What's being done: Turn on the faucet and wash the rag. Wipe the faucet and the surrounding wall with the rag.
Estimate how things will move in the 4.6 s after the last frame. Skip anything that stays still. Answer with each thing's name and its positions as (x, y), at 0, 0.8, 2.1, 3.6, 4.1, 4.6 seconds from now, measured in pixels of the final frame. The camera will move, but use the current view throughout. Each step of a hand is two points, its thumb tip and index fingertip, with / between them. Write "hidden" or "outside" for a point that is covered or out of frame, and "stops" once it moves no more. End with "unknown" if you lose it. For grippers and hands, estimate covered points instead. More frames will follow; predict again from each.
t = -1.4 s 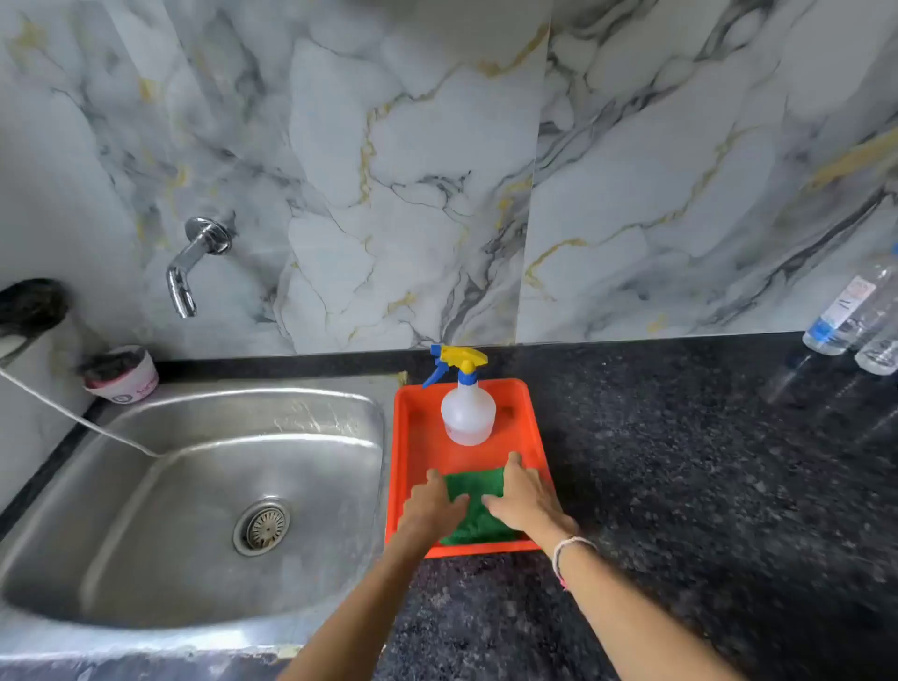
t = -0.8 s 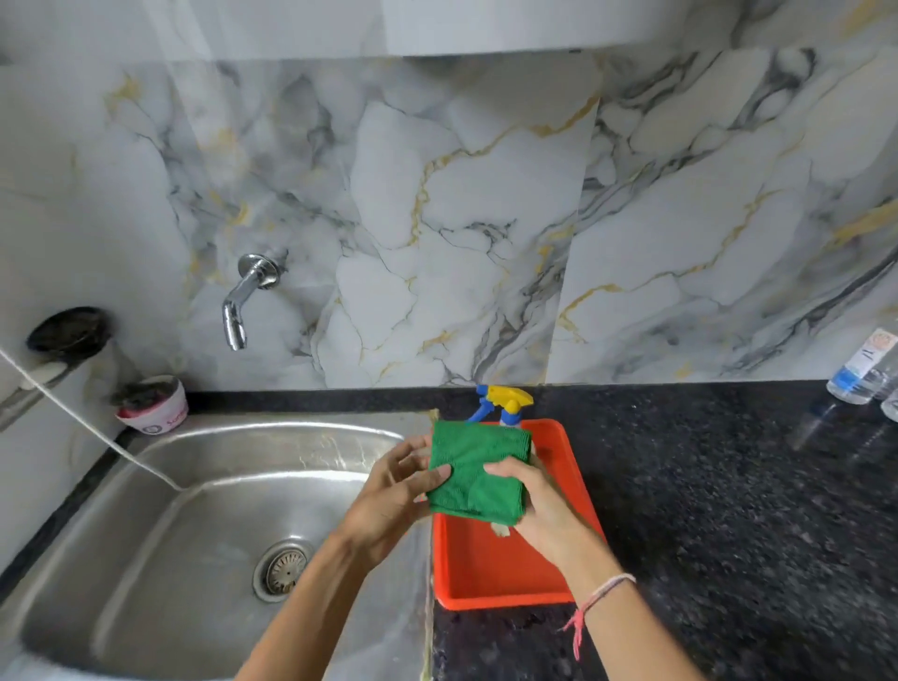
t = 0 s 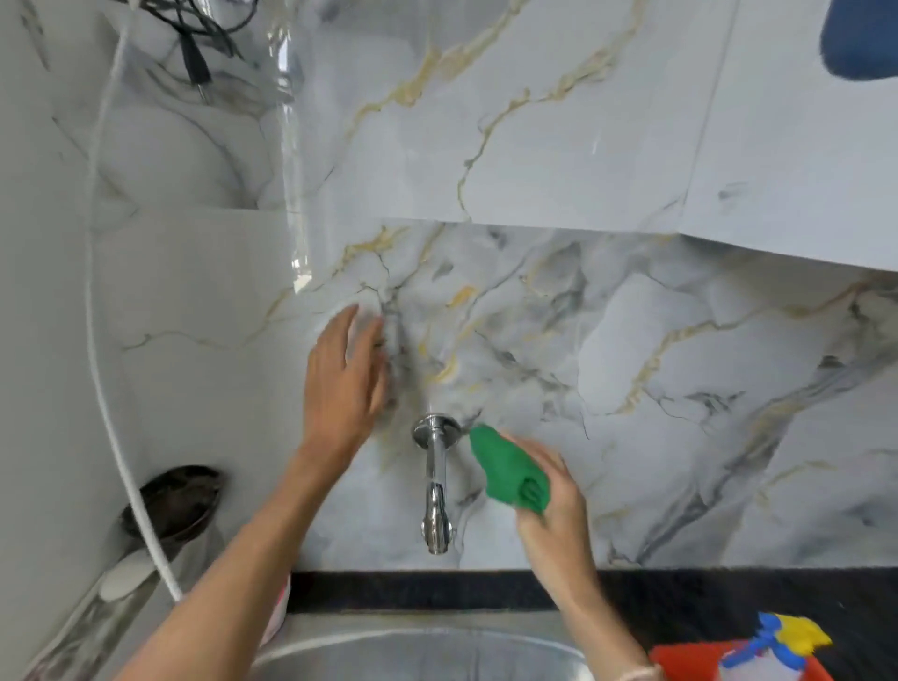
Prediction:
green rag: (509, 470) (451, 446) (411, 438) hidden (435, 488) (502, 539)
left hand: (378, 353)/(371, 318) (379, 338)/(378, 295) (393, 343)/(379, 296) stops
right hand: (520, 506)/(495, 444) (461, 476)/(436, 429) (373, 441)/(410, 424) unknown

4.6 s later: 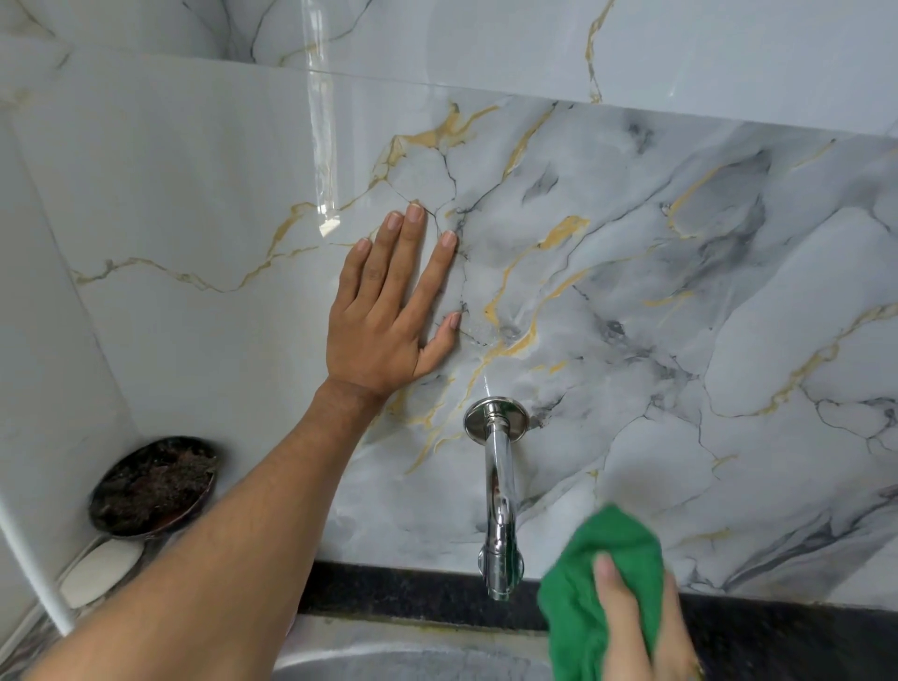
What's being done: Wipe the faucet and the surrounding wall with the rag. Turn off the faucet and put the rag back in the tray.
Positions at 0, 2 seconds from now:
green rag: (596, 593) outside
left hand: (447, 300)/(436, 229) outside
right hand: (591, 529)/(601, 500) outside

